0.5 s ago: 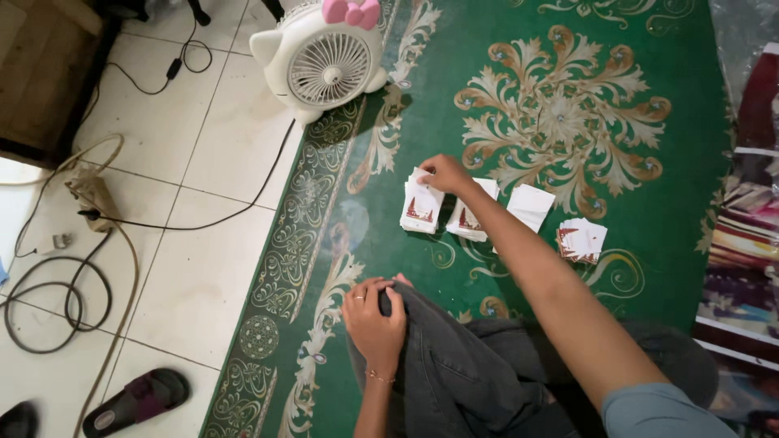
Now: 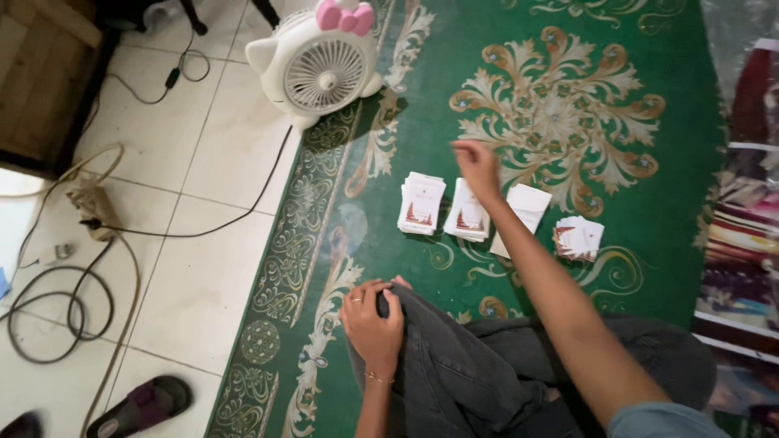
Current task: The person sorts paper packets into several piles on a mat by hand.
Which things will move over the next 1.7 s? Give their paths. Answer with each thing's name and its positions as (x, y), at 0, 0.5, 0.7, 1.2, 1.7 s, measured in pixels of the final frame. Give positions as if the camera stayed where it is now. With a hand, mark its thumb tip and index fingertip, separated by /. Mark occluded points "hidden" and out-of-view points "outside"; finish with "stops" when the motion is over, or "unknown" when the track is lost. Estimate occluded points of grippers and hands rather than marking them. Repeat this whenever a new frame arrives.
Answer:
plain white paper packet: (506, 236) (506, 236) (506, 236) (511, 240) (542, 283)
left hand: (385, 292)/(388, 288) (386, 294)/(387, 290) (387, 295)/(388, 293) (389, 296)/(387, 296) (517, 268)/(512, 264)
right hand: (452, 156)/(446, 150) (501, 257)/(506, 236) (505, 257)/(506, 240) (511, 257)/(507, 256) (569, 305)/(555, 299)

